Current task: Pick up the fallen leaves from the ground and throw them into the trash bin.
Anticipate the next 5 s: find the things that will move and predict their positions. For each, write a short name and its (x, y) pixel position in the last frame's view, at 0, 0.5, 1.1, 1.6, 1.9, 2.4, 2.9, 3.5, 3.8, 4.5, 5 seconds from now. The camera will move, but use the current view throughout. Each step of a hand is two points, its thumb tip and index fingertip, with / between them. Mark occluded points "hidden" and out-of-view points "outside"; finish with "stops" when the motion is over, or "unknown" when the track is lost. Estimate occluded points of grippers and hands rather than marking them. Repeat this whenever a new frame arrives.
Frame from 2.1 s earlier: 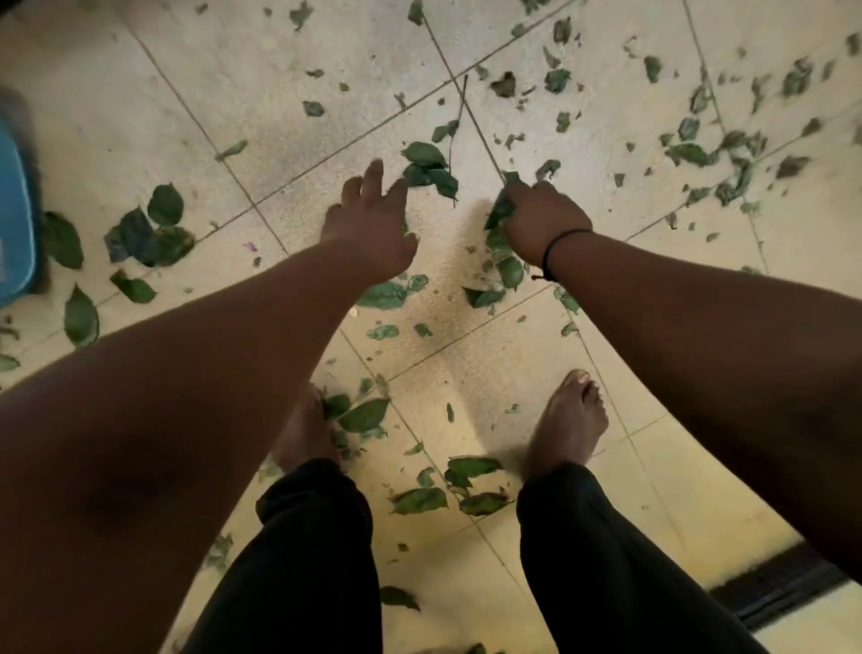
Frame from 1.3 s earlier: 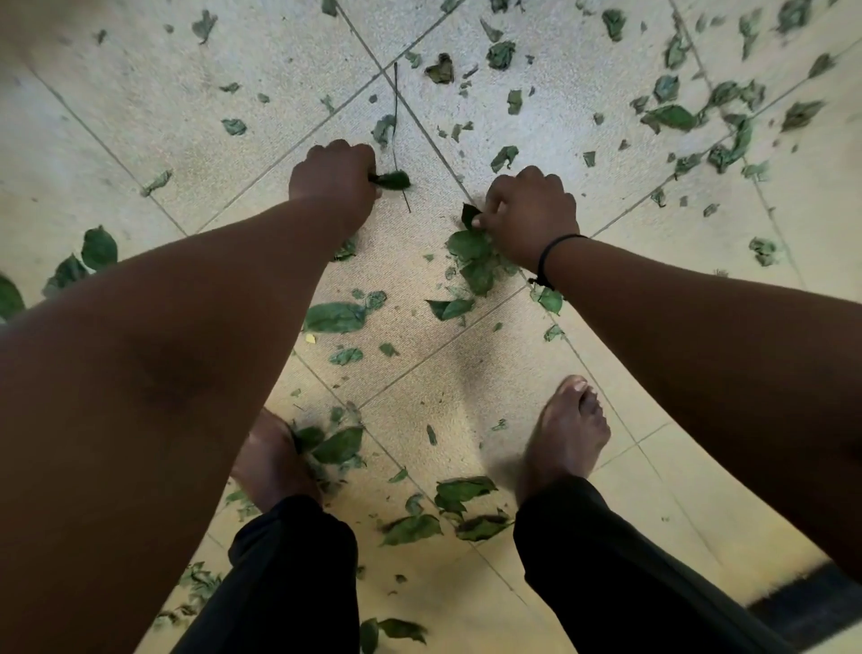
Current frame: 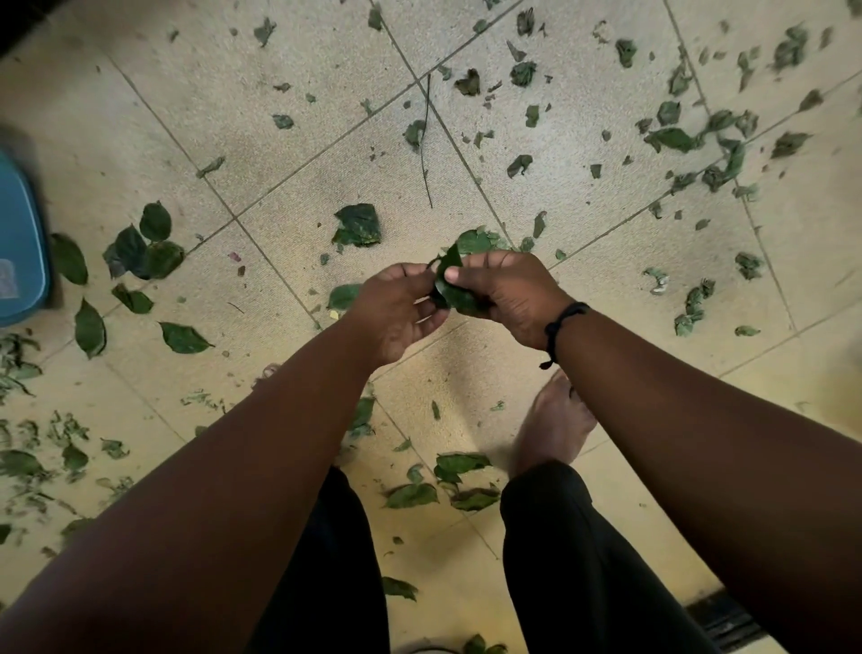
bunch of green leaves: (455, 283) (439, 296) (305, 278) (244, 311) (276, 304) (318, 292) (325, 295) (379, 270) (396, 263) (388, 267) (376, 284)
left hand: (442, 268)/(438, 272) (417, 254)/(437, 274) (306, 224)/(325, 225) (248, 264)/(268, 264) (265, 258)/(295, 263) (327, 251)/(350, 253) (336, 256)/(351, 259) (382, 229)/(407, 231) (398, 223)/(424, 227) (395, 208)/(393, 234) (374, 214)/(379, 254)
right hand: (446, 279)/(448, 274) (444, 282)/(447, 286) (320, 212)/(345, 207) (389, 256)/(354, 240) (445, 233)/(439, 234) (292, 325)/(305, 286) (451, 270)/(445, 237) (389, 259)/(412, 258) (407, 254)/(424, 240) (478, 247)/(479, 239) (485, 235)/(487, 251)

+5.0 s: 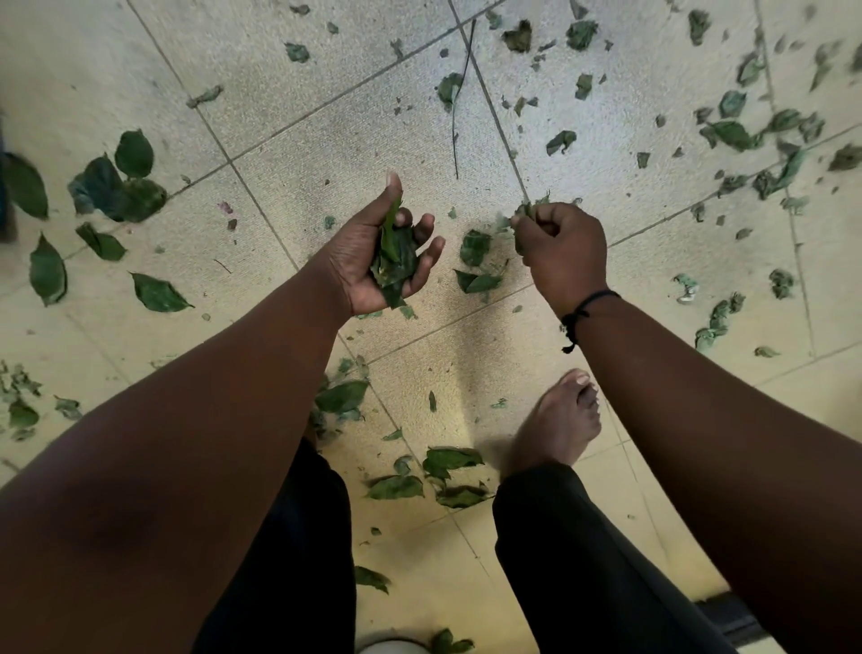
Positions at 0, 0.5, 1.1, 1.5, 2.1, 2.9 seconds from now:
bunch of green leaves: (393, 258) (340, 261) (290, 266) (259, 284) (263, 294) (311, 318)
left hand: (397, 175)/(401, 222) (339, 176)/(366, 224) (311, 201)/(314, 224) (277, 229)/(285, 240) (282, 239)/(295, 246) (324, 264)/(341, 272)
right hand: (518, 216)/(517, 235) (474, 248)/(480, 214) (473, 307)/(477, 305) (452, 288)/(447, 279) (404, 298)/(406, 286) (393, 293)/(407, 274)

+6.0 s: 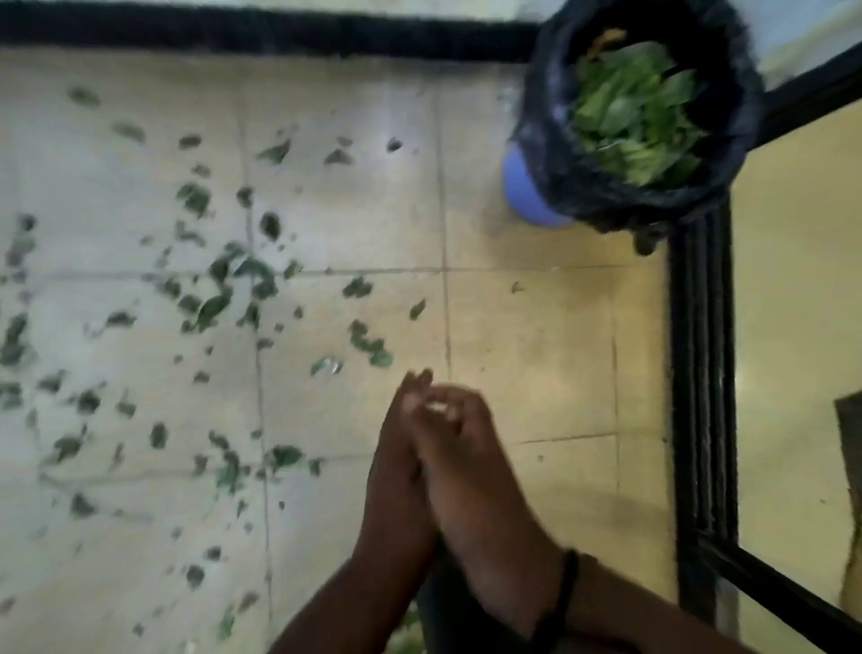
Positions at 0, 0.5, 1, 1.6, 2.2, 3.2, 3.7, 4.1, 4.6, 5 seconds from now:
right hand: (401, 387)/(408, 397) outside unknown

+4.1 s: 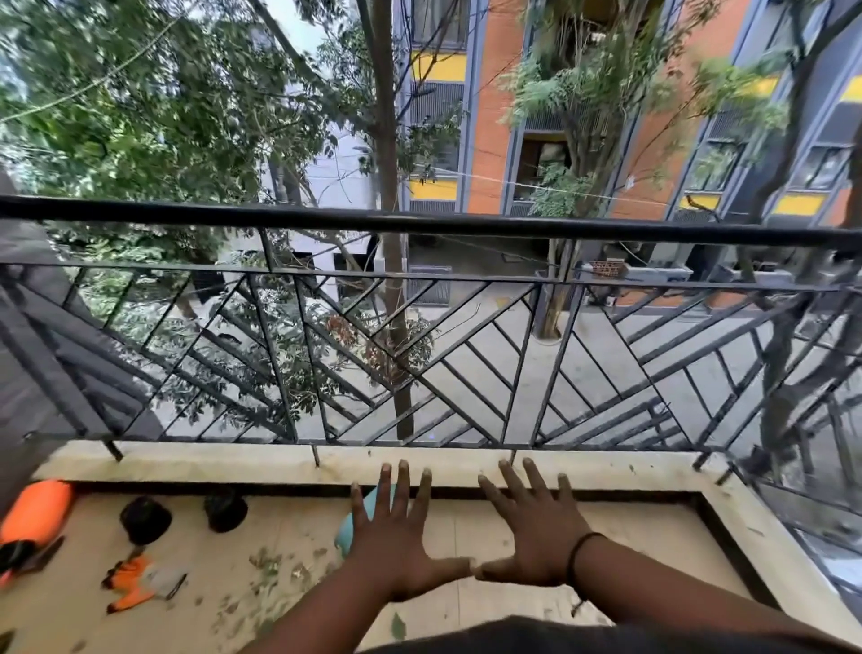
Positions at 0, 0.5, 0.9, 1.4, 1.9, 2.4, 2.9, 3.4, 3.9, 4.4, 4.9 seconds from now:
left hand: (476, 566)/(428, 468) (453, 564)/(402, 481) (442, 537)/(391, 480) (440, 490)/(384, 479) (386, 534)/(347, 517) (389, 634)/(360, 614) (410, 618)/(388, 608) (395, 591)/(399, 603) (403, 597)/(403, 606) (412, 594)/(411, 604) (400, 594)/(398, 605)
right hand: (479, 576)/(479, 473) (456, 560)/(458, 470) (460, 528)/(458, 463) (495, 502)/(481, 457) (456, 523)/(468, 488) (441, 642)/(445, 611) (431, 596)/(436, 585) (415, 585)/(415, 574) (429, 590)/(428, 585) (425, 577)/(426, 571) (405, 585)/(405, 576)

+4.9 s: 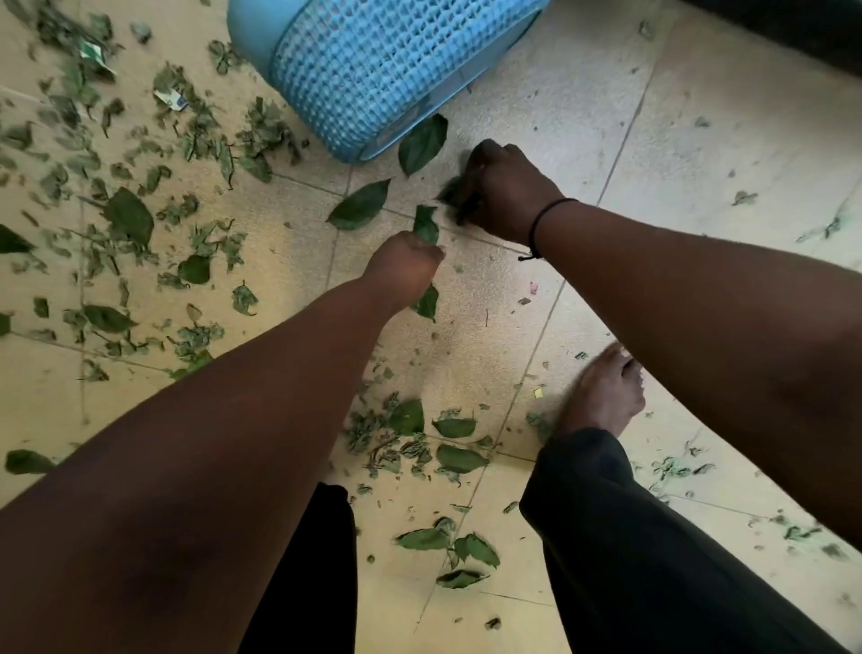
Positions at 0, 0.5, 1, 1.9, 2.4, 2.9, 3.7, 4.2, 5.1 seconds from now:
bunch of green leaves: (459, 196) (432, 171) (423, 149) (440, 235) (456, 316) (330, 564) outside outside (319, 600)
left hand: (444, 243)/(434, 254) (368, 232)/(359, 212) (372, 224)/(359, 226) (429, 292)/(415, 279) (457, 338)/(431, 304) (329, 519)/(355, 499) (387, 611)/(472, 596) (485, 645)/(510, 615) (321, 514)/(353, 556)
right hand: (460, 215)/(464, 186) (419, 182)/(441, 176) (420, 128)/(443, 142) (434, 240)/(444, 225) (452, 339)/(457, 321) (325, 542)/(323, 521) outside outside/(494, 573) (459, 466)/(465, 454)

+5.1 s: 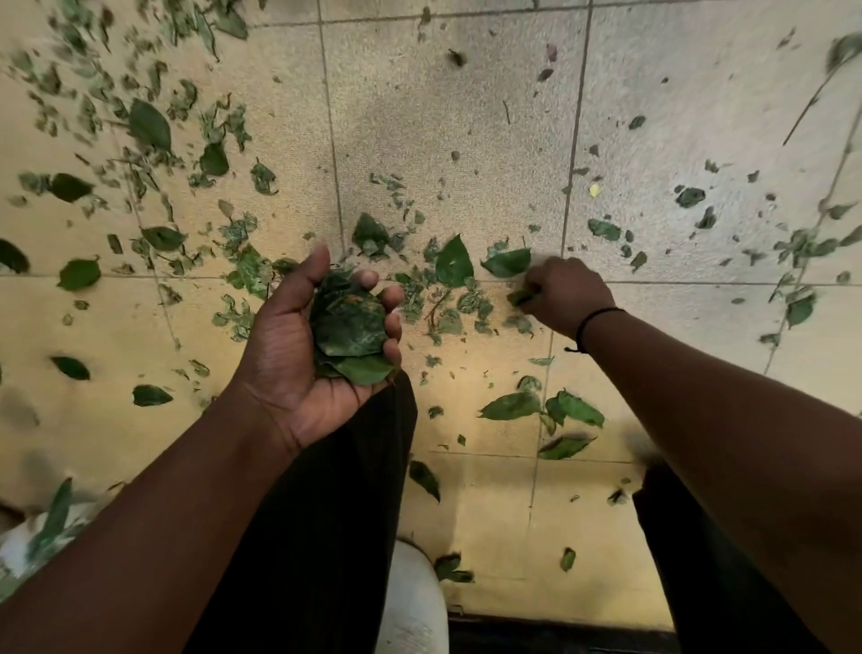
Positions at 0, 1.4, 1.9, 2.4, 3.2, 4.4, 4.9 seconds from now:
bunch of green leaves: (350, 330) (227, 303) (217, 310) (182, 320) (323, 324) hidden outside
left hand: (331, 243)/(375, 280) (162, 218)/(207, 241) (150, 227)/(195, 253) (104, 246)/(149, 263) (271, 248)/(310, 258) unknown
right hand: (523, 301)/(528, 292) (422, 259)/(433, 257) (355, 233)/(355, 213) (320, 277)/(318, 269) (417, 289)/(418, 282) unknown

